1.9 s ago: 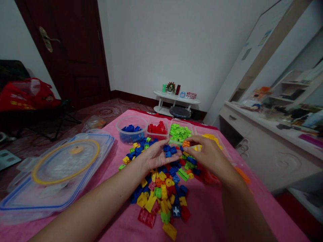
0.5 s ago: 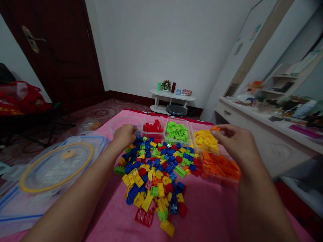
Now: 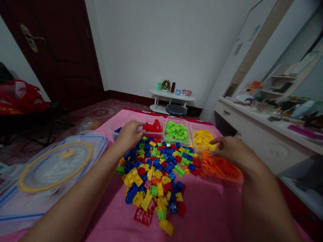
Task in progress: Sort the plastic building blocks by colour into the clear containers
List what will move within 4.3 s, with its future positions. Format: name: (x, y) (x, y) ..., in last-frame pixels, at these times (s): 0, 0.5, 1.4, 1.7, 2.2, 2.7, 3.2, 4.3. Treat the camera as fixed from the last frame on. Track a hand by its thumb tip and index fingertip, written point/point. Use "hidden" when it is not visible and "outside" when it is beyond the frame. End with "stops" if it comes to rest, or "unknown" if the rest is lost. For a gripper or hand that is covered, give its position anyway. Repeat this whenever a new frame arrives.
handful of blue blocks: hidden hidden hidden hidden (166, 150) (160, 143) hidden hidden
left hand: (145, 131)/(146, 126) (165, 160)/(169, 158) (161, 155)/(167, 151) (161, 155)/(165, 152) (164, 150)/(164, 148) (163, 136)/(165, 137) (141, 128)/(137, 120) (150, 137)/(150, 138)

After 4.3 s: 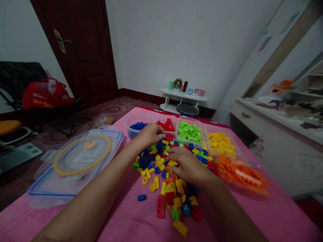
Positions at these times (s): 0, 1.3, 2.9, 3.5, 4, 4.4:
handful of green blocks: hidden (185, 167) (187, 130) hidden hidden hidden
pile of mixed-colour blocks: (167, 171) (173, 175) (173, 175) (173, 175) (170, 163) (176, 176)
left hand: (165, 136)/(164, 137) (167, 146)/(170, 145) (188, 124)/(192, 127) (195, 150)/(197, 151) (200, 197)/(200, 199) (169, 151)/(172, 152)
right hand: (171, 168)/(166, 161) (189, 170)/(185, 161) (219, 131)/(215, 130) (192, 158)/(189, 155) (191, 157)/(188, 151) (194, 158)/(187, 151)

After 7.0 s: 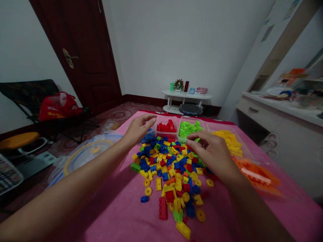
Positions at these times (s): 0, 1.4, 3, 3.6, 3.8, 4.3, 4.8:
handful of blue blocks: hidden hidden hidden (169, 154) (170, 153) (161, 142) (173, 150)
pile of mixed-colour blocks: (172, 169) (174, 165) (162, 171) stops
left hand: (156, 121)/(157, 118) (206, 209)/(213, 207) (162, 145)/(168, 145) (165, 160)/(166, 156) (167, 155)/(165, 155) (166, 133)/(169, 136) (173, 134)/(183, 146)
right hand: (188, 141)/(187, 140) (204, 135)/(200, 135) (179, 154)/(172, 148) (173, 155)/(168, 150) (177, 154)/(173, 151) (179, 157)/(172, 154) (178, 147)/(176, 145)

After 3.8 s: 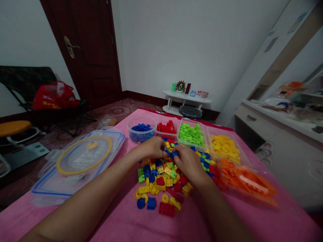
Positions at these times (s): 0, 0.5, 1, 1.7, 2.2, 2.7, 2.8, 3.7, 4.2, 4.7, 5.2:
handful of blue blocks: (170, 154) (162, 143) (174, 151) (148, 120) hidden hidden hidden hidden hidden hidden hidden
handful of red blocks: hidden hidden hidden hidden hidden hidden hidden (192, 168) (176, 154) hidden hidden
left hand: (166, 156)/(164, 156) (168, 134)/(171, 137) (176, 135)/(184, 148) (150, 112)/(152, 110) (159, 152)/(162, 152) (152, 163)/(157, 162) (153, 160)/(156, 161) (159, 151)/(163, 148) (178, 138)/(187, 150) unknown
right hand: (177, 156)/(173, 152) (179, 159)/(172, 155) (180, 149)/(178, 147) (189, 141)/(182, 138) (177, 167)/(170, 158) (175, 161)/(166, 159) (175, 163)/(169, 160) (190, 174)/(188, 172) (178, 155)/(176, 148) (198, 140)/(196, 140) (194, 141)/(192, 144)

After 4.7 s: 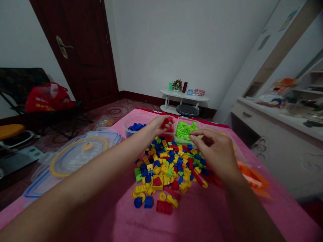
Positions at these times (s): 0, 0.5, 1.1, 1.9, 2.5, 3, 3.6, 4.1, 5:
pile of mixed-colour blocks: (167, 168) (167, 168) (167, 170) (166, 171) (165, 172) (162, 174) stops
right hand: (192, 138)/(190, 138) (189, 139)/(187, 142) (183, 144)/(179, 145) (181, 144)/(178, 146) (180, 145)/(177, 147) (180, 146)/(177, 149) (173, 159)/(167, 148) (170, 157)/(171, 159) (163, 155)/(158, 151)

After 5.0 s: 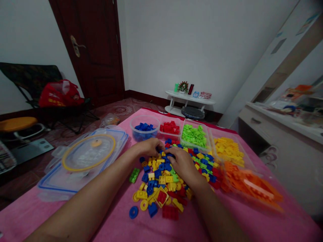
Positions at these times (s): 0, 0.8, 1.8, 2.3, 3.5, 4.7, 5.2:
handful of blue blocks: hidden (184, 147) (170, 122) (167, 126) stops
handful of yellow blocks: hidden hidden hidden hidden hidden (184, 140) (213, 144)
left hand: (157, 155)/(165, 153) (170, 150)/(173, 147) (176, 115)/(176, 116) (170, 147)/(172, 148) (165, 157)/(166, 159) (177, 142)/(182, 134) (189, 149)/(194, 142)
right hand: (170, 157)/(164, 152) (180, 147)/(177, 143) (199, 140)/(196, 138) (173, 162)/(167, 157) (189, 158)/(188, 160) (187, 144)/(186, 143) (222, 136)/(215, 136)

